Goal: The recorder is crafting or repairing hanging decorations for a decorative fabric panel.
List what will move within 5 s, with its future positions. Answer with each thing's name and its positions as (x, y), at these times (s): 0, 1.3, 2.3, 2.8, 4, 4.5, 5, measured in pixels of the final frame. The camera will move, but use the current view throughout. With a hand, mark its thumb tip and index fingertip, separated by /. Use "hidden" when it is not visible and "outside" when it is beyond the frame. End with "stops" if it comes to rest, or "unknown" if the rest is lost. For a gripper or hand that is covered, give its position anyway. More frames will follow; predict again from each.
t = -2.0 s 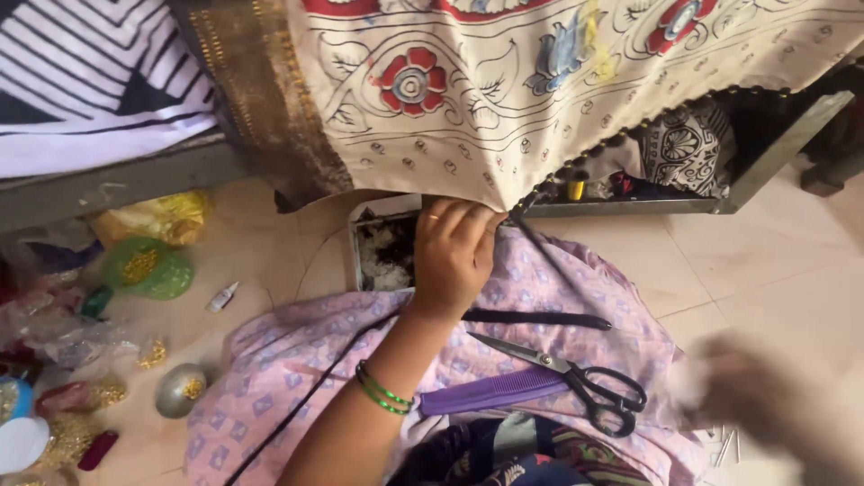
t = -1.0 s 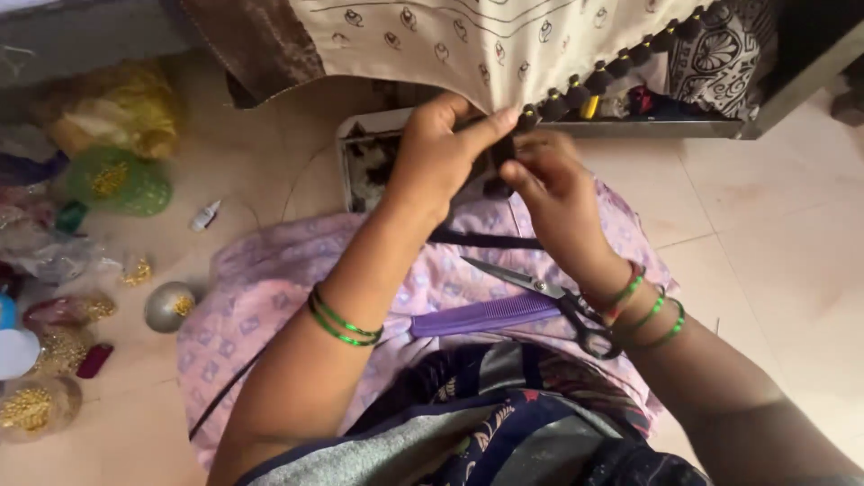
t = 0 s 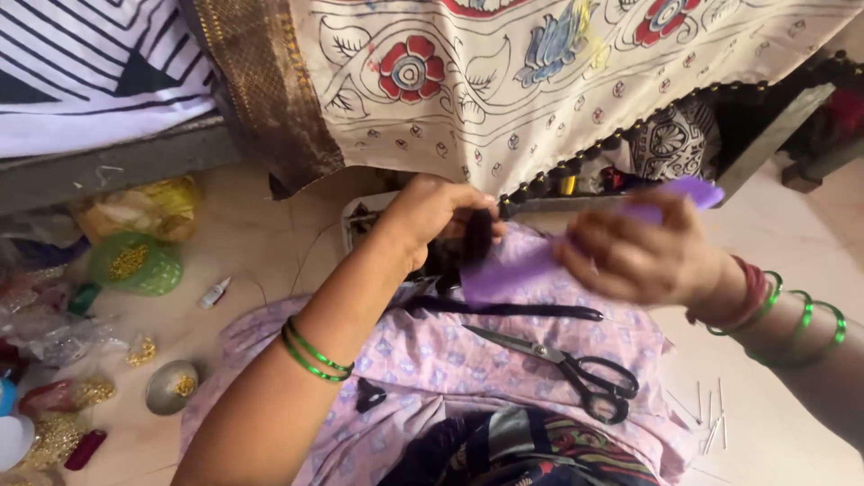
purple comb: (581, 246) (540, 234) (490, 358) stops
short black thread bundle: (477, 238) (472, 232) (494, 257) (488, 248) hidden (481, 259) (472, 260)
thin gold thread: hidden hidden hidden (577, 76) (502, 259) (494, 261) (485, 263)
left hand: (484, 195)/(493, 205) (478, 200)/(485, 208) (501, 227)/(504, 230) (492, 223)/(496, 224) (492, 220)/(496, 223) (470, 221)/(481, 222) (479, 228)/(490, 229)
right hand: (565, 234)/(548, 230) (551, 248)/(529, 233) (503, 243)/(503, 251) (575, 120)/(569, 107) (526, 274)/(515, 265) (802, 274)/(805, 249) (492, 289)/(466, 242)

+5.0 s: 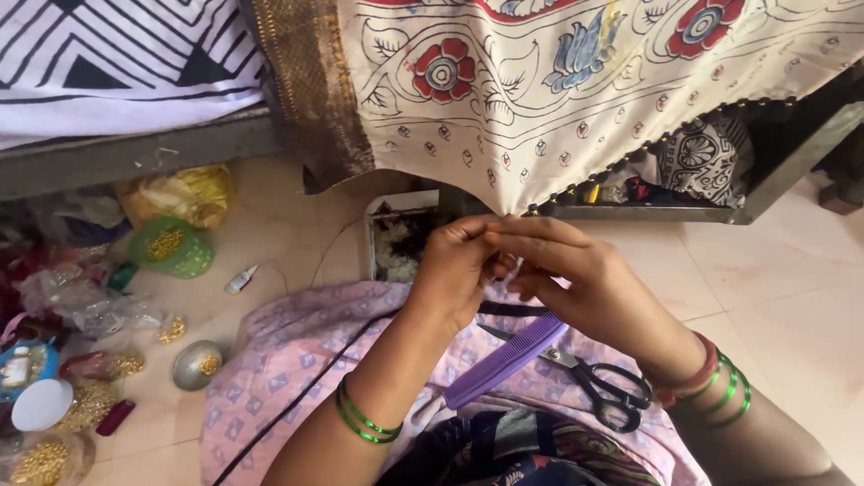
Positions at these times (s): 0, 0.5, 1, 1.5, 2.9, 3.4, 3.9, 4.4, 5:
short black thread bundle: (495, 260) (487, 260) (478, 260) (484, 242) (476, 259) (491, 242) (484, 254) (470, 256) (499, 246)
thin gold thread: (510, 264) (501, 266) hidden hidden (500, 206) (496, 208) (492, 210) (499, 209) (507, 208)
left hand: (505, 228)/(515, 230) (507, 215)/(512, 219) (493, 223)/(500, 221) (479, 211)/(480, 209) (483, 223)/(481, 219) (479, 220)/(472, 215) (474, 226)/(475, 218) (470, 220)/(466, 211) (493, 223)/(489, 215)
right hand: (517, 291)/(494, 242) (519, 271)/(523, 245) (492, 208)/(480, 201) (468, 195)/(453, 194) (491, 210)/(492, 196) (470, 192)/(462, 188) (513, 224)/(510, 213) (489, 245)/(470, 238) (501, 196)/(509, 186)

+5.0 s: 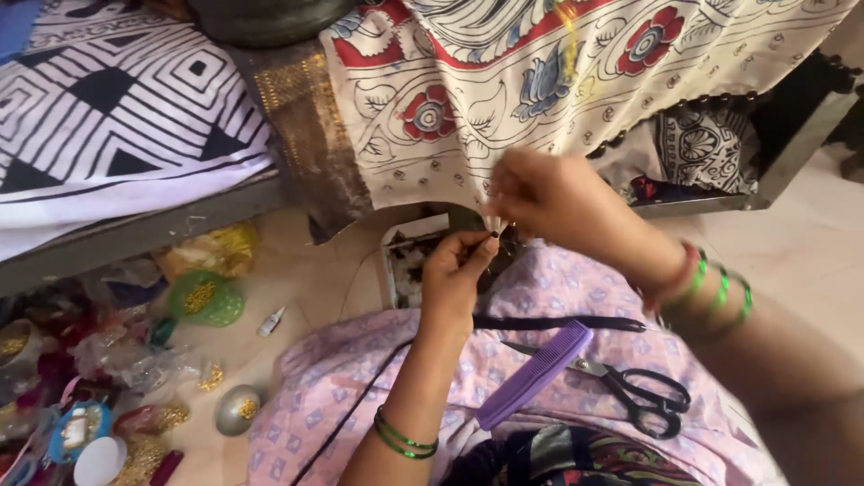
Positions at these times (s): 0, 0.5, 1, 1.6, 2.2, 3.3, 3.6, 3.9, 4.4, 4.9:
cream floral fabric panel: (499, 103) (485, 104) (479, 109) (482, 109) (484, 107) (488, 100) (489, 102) (487, 105) (491, 108) (497, 110)
short black thread bundle: (497, 263) (491, 266) (487, 263) (488, 266) (489, 266) (492, 279) (497, 260) (501, 245) (491, 263) (497, 267)
thin gold thread: (497, 228) (491, 235) (480, 241) (480, 243) (487, 238) hidden hidden (493, 243) (497, 239) hidden
left hand: (488, 242)/(483, 234) (491, 251)/(477, 248) (464, 237)/(459, 240) (460, 236)/(472, 238) (476, 244)/(472, 245) (486, 248)/(484, 248) (492, 258)/(492, 255) (501, 274)/(499, 264) (472, 252)/(483, 224) (484, 237)/(474, 247)
right hand: (489, 218)/(495, 207) (505, 235)/(499, 235) (501, 240)/(500, 241) (500, 240)/(501, 244) (501, 244)/(500, 244) (501, 253)/(483, 235) (511, 244)/(505, 235) (515, 220)/(511, 216) (518, 254)/(514, 249) (543, 251)/(514, 245)

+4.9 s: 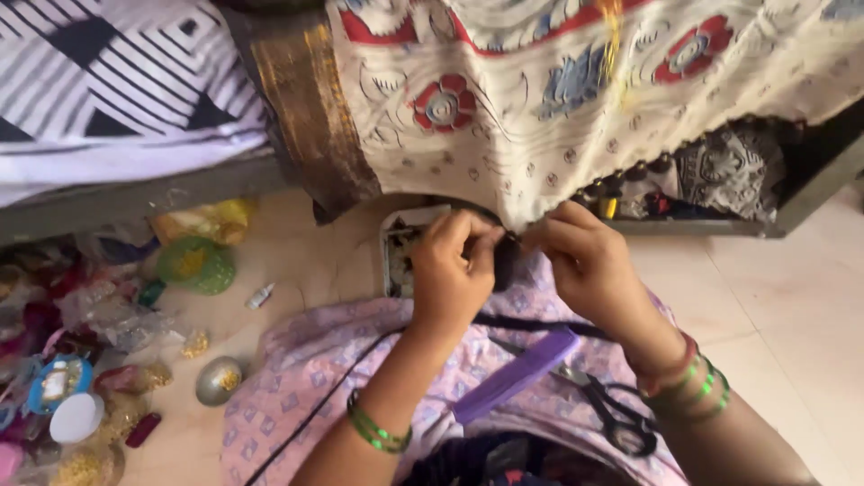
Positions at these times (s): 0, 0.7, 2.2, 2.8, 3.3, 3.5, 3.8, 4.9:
black-handled scissors: (582, 379) (582, 379) (582, 379) (614, 386) (626, 348) (599, 324) (612, 327) (572, 225)
cream floral fabric panel: (521, 97) (509, 94) (513, 152) (531, 171) (493, 138) (484, 132) (482, 120) (501, 92)
short black thread bundle: (505, 262) hidden hidden hidden hidden hidden hidden (489, 252)
thin gold thread: hidden hidden (515, 238) (504, 222) (484, 239) (479, 241) (475, 230) hidden
left hand: (494, 230)/(483, 239) (504, 243)/(505, 241) (511, 259)/(509, 257) (505, 241)/(496, 240) (477, 246)/(470, 252) (470, 250)/(463, 254) (465, 238)/(461, 237) (492, 228)/(504, 229)
right hand: (554, 250)/(525, 241) (525, 236)/(518, 208) (523, 289)/(521, 282) (643, 430)/(647, 401) (671, 415)/(672, 404) (651, 379)/(643, 374) (636, 380)/(650, 369) (612, 288)/(623, 230)

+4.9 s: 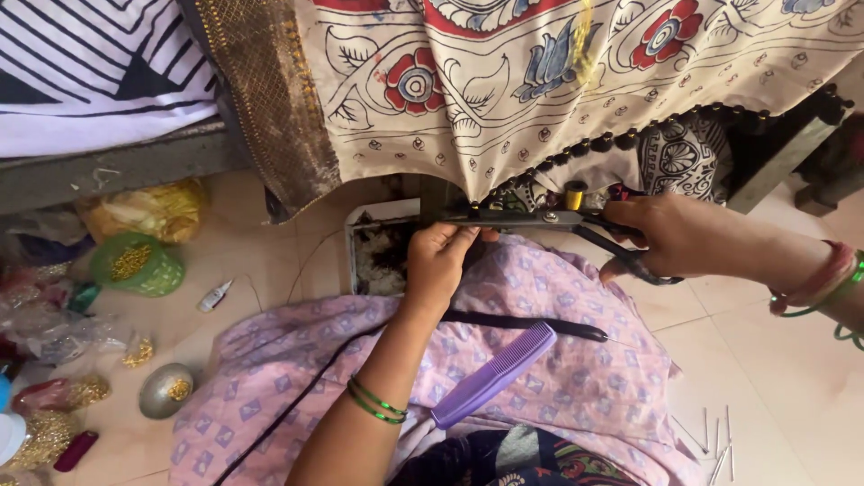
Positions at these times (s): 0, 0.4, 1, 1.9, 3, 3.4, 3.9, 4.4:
black-handled scissors: (560, 219) (603, 315) (577, 400) stops
cream floral fabric panel: (494, 78) (485, 108) (485, 108) (485, 108) (524, 115) (528, 111) (523, 111) (521, 112)
short black thread bundle: (473, 250) (451, 292) (434, 386) (589, 251) hidden hidden hidden hidden
left hand: (475, 225)/(487, 226) (450, 276)/(463, 283) (430, 449)/(445, 461) (515, 234)/(509, 191) (479, 269)/(460, 231) (487, 274)/(468, 233) (483, 272)/(462, 230) (473, 270)/(451, 232)
right hand: (597, 282)/(605, 225) (641, 354)/(635, 324) (468, 334)/(442, 328) (639, 247)/(653, 220) (509, 278)/(497, 280) (514, 271)/(504, 274) (511, 278)/(498, 276) (507, 275)/(496, 273)

